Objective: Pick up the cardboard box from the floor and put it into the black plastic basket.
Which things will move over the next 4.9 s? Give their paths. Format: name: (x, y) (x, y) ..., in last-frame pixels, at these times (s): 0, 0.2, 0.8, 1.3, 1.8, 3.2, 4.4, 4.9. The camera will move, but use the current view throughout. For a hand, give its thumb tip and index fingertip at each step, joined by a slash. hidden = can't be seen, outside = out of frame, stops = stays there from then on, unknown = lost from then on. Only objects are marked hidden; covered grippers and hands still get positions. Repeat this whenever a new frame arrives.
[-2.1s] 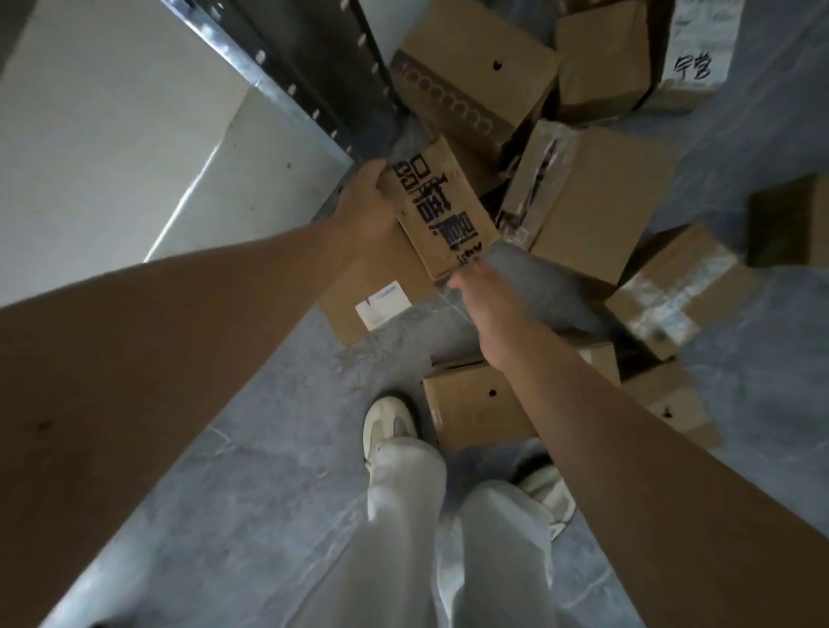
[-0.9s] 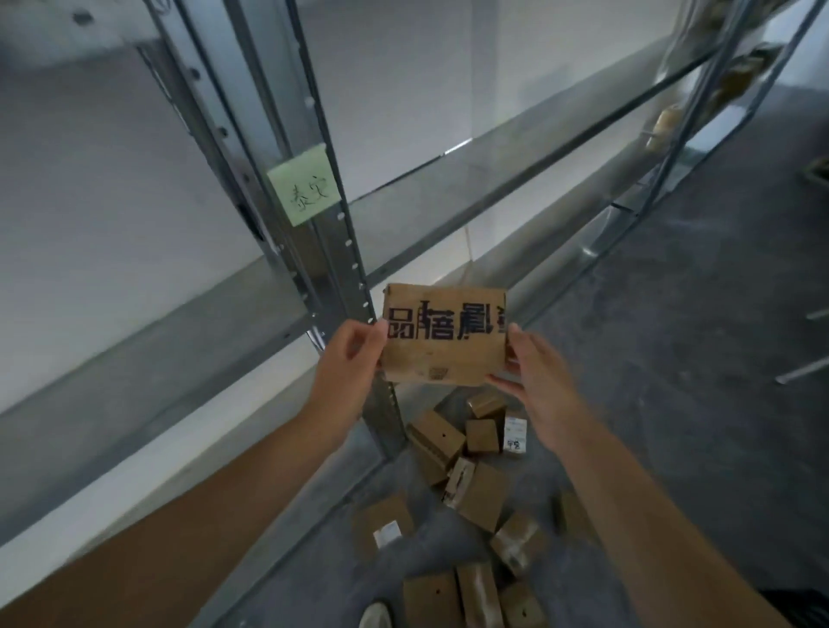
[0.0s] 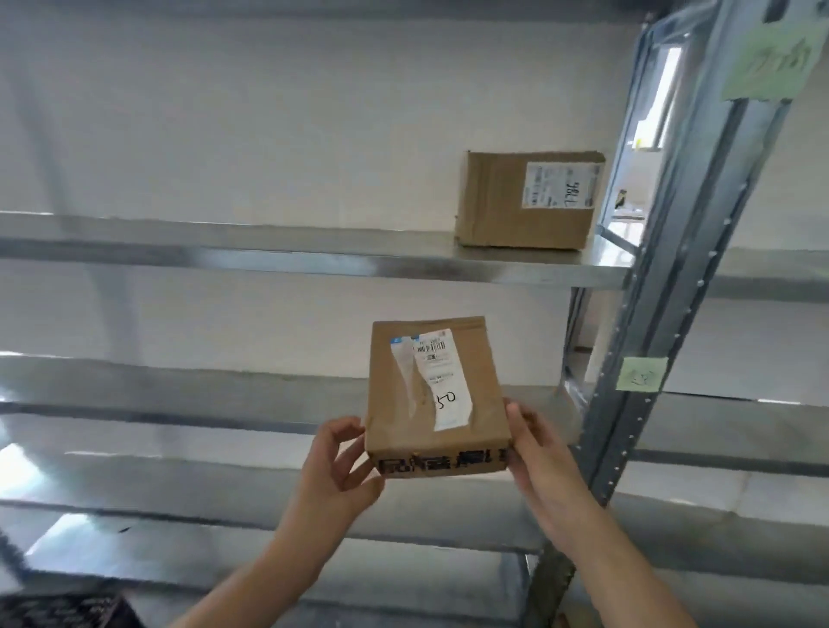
cardboard box with black characters and label marked 50: (435, 395) (274, 377) outside outside outside outside outside outside
left hand: (377, 484)/(369, 437) (231, 462)/(224, 409) outside outside outside outside outside outside
right hand: (508, 407)/(491, 400) (348, 382)/(348, 359) outside outside outside outside outside outside

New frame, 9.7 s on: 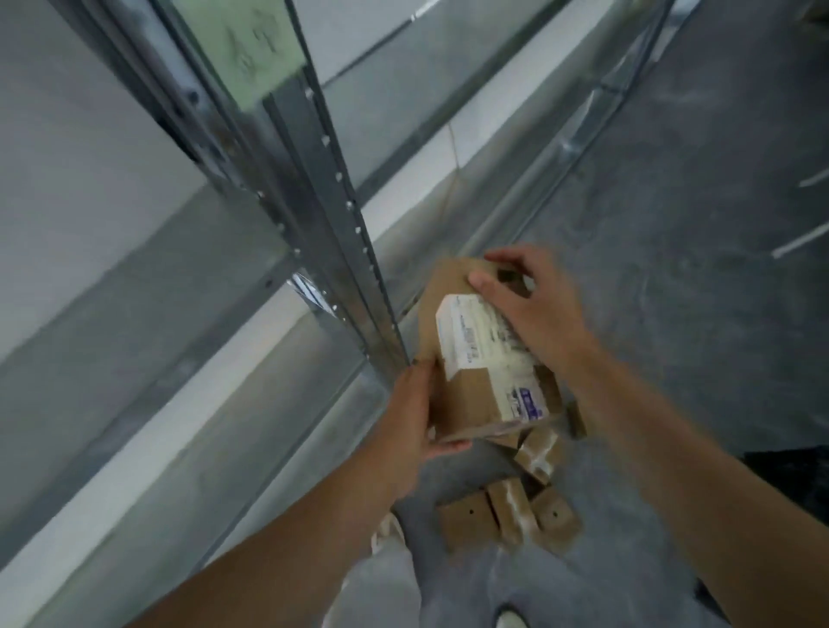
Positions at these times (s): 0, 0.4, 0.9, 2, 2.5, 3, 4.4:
narrow cardboard box with white label and purple sticker: (487, 352) (341, 537) hidden hidden outside outside hidden
left hand: (436, 346)/(445, 365) (255, 596)/(344, 507) unknown
right hand: (472, 273)/(485, 253) (176, 447)/(272, 270) unknown

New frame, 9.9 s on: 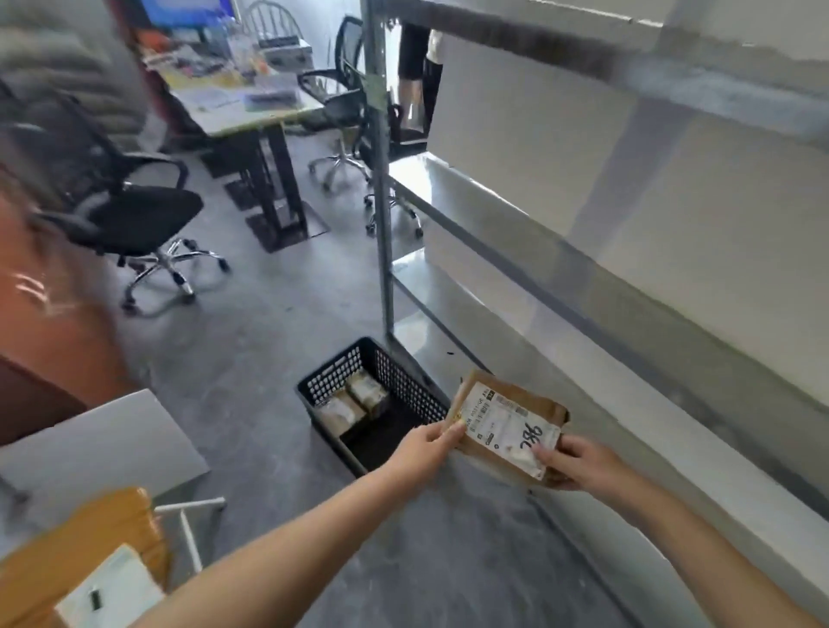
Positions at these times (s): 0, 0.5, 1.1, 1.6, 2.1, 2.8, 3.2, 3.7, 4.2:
small cardboard box with label marked 786: (508, 430) (432, 392) (388, 415) (381, 456) (364, 456) hidden hidden hidden (383, 382)
left hand: (464, 424)/(473, 436) (406, 375)/(411, 377) (373, 397)/(375, 399) (369, 442)/(365, 452) (368, 427)/(357, 433) (306, 218)/(288, 205) (259, 57)/(226, 15) (315, 107)/(298, 60) (597, 219)/(606, 165)
right hand: (535, 455)/(531, 457) (453, 375)/(455, 381) (399, 378)/(399, 378) (391, 427)/(390, 427) (376, 422)/(379, 426) (324, 186)/(318, 170) (286, 27)/outside (335, 88)/(348, 47) (638, 205)/(685, 165)

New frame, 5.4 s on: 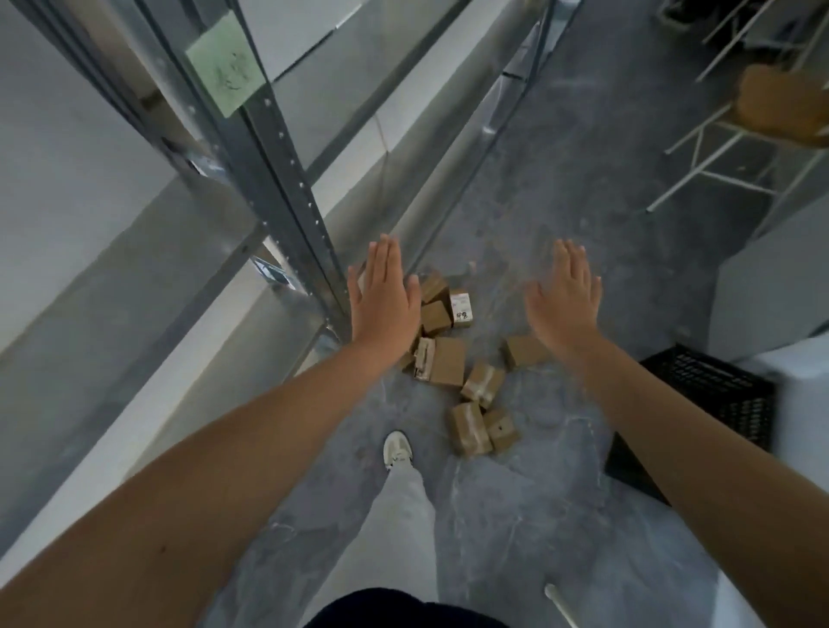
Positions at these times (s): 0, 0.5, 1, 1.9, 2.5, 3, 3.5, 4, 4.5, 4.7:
taped cardboard box with label marked 16-3: (469, 429) (469, 429) (473, 425) (452, 153) outside hidden hidden hidden outside outside
left hand: (410, 273)/(390, 235) (440, 325)/(435, 307) (462, 406)/(458, 396) (404, 172)/(406, 164) unknown
right hand: (539, 277)/(564, 240) (514, 361)/(525, 352) (488, 443)/(487, 450) (495, 156)/(473, 172) outside/(15, 313) unknown

